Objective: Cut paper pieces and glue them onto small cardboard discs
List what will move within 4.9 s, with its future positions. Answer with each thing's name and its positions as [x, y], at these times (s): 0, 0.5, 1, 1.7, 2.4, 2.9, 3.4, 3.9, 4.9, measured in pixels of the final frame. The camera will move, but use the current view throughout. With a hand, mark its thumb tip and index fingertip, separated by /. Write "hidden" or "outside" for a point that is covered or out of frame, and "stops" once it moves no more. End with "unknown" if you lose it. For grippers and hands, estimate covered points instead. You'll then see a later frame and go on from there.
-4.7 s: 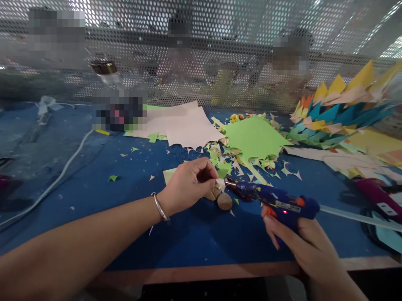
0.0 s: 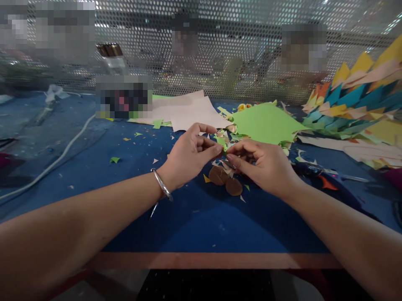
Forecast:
left hand: [224, 149]/[217, 135] [226, 150]/[216, 128] [227, 151]/[217, 124] [225, 153]/[216, 125] [220, 151]/[216, 131] [221, 151]/[218, 134] [221, 151]/[217, 135] [216, 152]/[211, 135] [211, 153]/[219, 154]
right hand: [227, 158]/[228, 160] [226, 158]/[227, 154] [226, 156]/[228, 153] [227, 155]/[227, 152] [226, 155]/[225, 151] [229, 153]/[229, 150] [227, 155]/[228, 150] [228, 154]/[228, 150] [250, 146]/[255, 148]

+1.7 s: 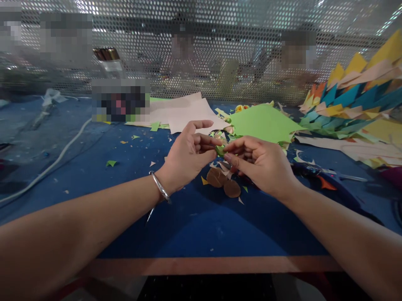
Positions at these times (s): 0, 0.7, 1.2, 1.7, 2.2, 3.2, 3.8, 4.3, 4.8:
blue hot glue gun: [323, 177] [323, 177] [323, 177] [323, 177] [323, 177] hidden [332, 181] [386, 177] [349, 183]
small green paper cutout: [220, 150] [218, 150] [219, 149] [219, 147] [219, 147] [221, 149] [222, 151] [226, 156] [230, 166]
left hand: [222, 155]/[212, 127] [216, 153]/[213, 133] [218, 153]/[215, 136] [218, 153]/[213, 137] [213, 154]/[207, 137] [208, 155]/[216, 157] [212, 159]/[217, 159] [217, 161]/[219, 154] [226, 168]/[223, 164]
right hand: [223, 157]/[224, 153] [223, 157]/[222, 153] [226, 155]/[226, 152] [224, 157]/[225, 152] [224, 156]/[225, 152] [246, 148]/[252, 149] [334, 198]/[345, 194] [364, 190]/[377, 195] unknown

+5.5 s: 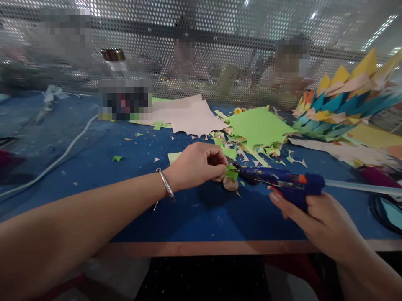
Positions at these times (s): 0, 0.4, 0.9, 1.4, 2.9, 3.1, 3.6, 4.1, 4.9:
blue hot glue gun: [288, 181] [287, 182] [291, 184] [317, 166] [307, 172] stops
small green paper cutout: [231, 172] [231, 174] [231, 176] [231, 173] [232, 163] [232, 163] [223, 152] [216, 151] [211, 149]
left hand: [224, 173]/[229, 171] [223, 174]/[228, 173] [224, 175]/[230, 175] [227, 172]/[230, 172] [232, 166]/[231, 170] [232, 165]/[228, 169] [221, 155]/[217, 159] [213, 154]/[208, 158] [210, 152]/[204, 158]
right hand: [270, 195]/[287, 221] [269, 195]/[285, 221] [272, 199]/[288, 222] [298, 174]/[312, 199] [236, 167]/[239, 175] [236, 165]/[236, 172] [238, 165]/[238, 171] [286, 178]/[289, 180] [321, 186]/[319, 182]

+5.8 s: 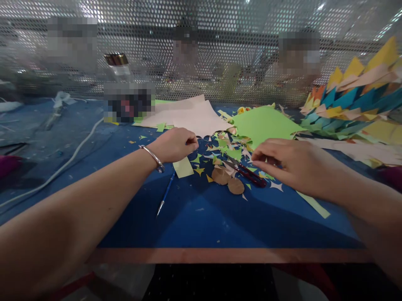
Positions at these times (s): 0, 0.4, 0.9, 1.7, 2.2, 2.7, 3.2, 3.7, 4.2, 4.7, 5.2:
dark red thread snips: [249, 174] [243, 172] [254, 159] [256, 148] [250, 148] [256, 141] [258, 138] [240, 146] stops
pale yellow paper rectangle: [183, 167] [183, 167] [186, 164] [227, 146] [231, 148] [224, 154] [217, 137] [222, 137] [223, 139] [224, 140] [225, 143]
left hand: [199, 148]/[196, 152] [192, 162]/[185, 149] [190, 166]/[192, 152] [225, 152]/[220, 148] [236, 157]/[232, 152] [226, 162]/[222, 163] [221, 142]/[218, 139] [223, 140]/[220, 138] [223, 142]/[224, 141] [224, 143]/[223, 142] [229, 148]/[224, 144]
right hand: [255, 162]/[256, 166] [234, 170]/[240, 173] [244, 163]/[251, 167] [249, 144]/[252, 145] [235, 146]/[241, 152] [243, 138]/[243, 140] [253, 126]/[242, 142] [235, 148]/[235, 157] [234, 150]/[243, 163] stops

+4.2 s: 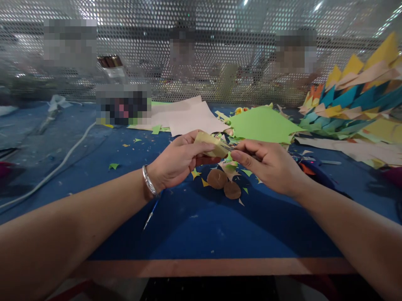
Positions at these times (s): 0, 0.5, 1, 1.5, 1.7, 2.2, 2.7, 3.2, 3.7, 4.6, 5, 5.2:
pale yellow paper rectangle: [211, 145] [211, 146] [211, 149] [212, 151] [213, 152] [213, 155] [215, 157] [217, 158] [223, 159] [223, 162] stops
left hand: [217, 145]/[217, 144] [218, 146]/[216, 145] [223, 152]/[217, 148] [225, 152]/[215, 150] [224, 153]/[214, 151] [227, 155]/[217, 154] [231, 159]/[222, 156] [232, 158]/[222, 157] [229, 156]/[220, 158] [230, 159]/[221, 162] [229, 157]/[221, 160] [226, 157]/[220, 161]

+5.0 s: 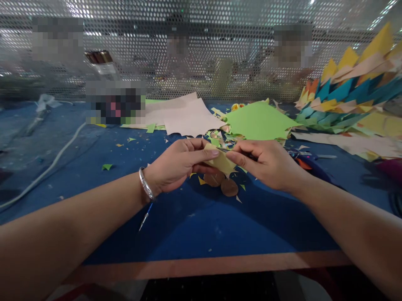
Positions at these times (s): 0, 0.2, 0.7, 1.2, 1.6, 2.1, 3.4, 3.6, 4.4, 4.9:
dark red thread snips: [229, 150] [230, 150] [230, 150] [230, 151] [230, 151] [229, 152] [230, 155] [231, 156] [244, 141] [246, 143]
pale yellow paper rectangle: [220, 160] [221, 160] [221, 162] [222, 163] [223, 164] [224, 165] [225, 171] [226, 172] [192, 173] [192, 173]
left hand: [225, 154]/[217, 158] [222, 154]/[216, 158] [222, 152]/[220, 160] [224, 155]/[222, 162] [231, 158]/[222, 164] [232, 160]/[226, 167] [232, 167]/[226, 169] [233, 168]/[225, 169] [202, 159]/[204, 158] [218, 160]/[214, 162]
right hand: [225, 155]/[237, 167] [226, 155]/[238, 167] [226, 155]/[238, 167] [225, 156]/[239, 167] [225, 157]/[237, 167] [225, 157]/[237, 168] [224, 161]/[235, 171] [223, 162]/[235, 171] [231, 145]/[246, 155] [229, 145]/[245, 156]

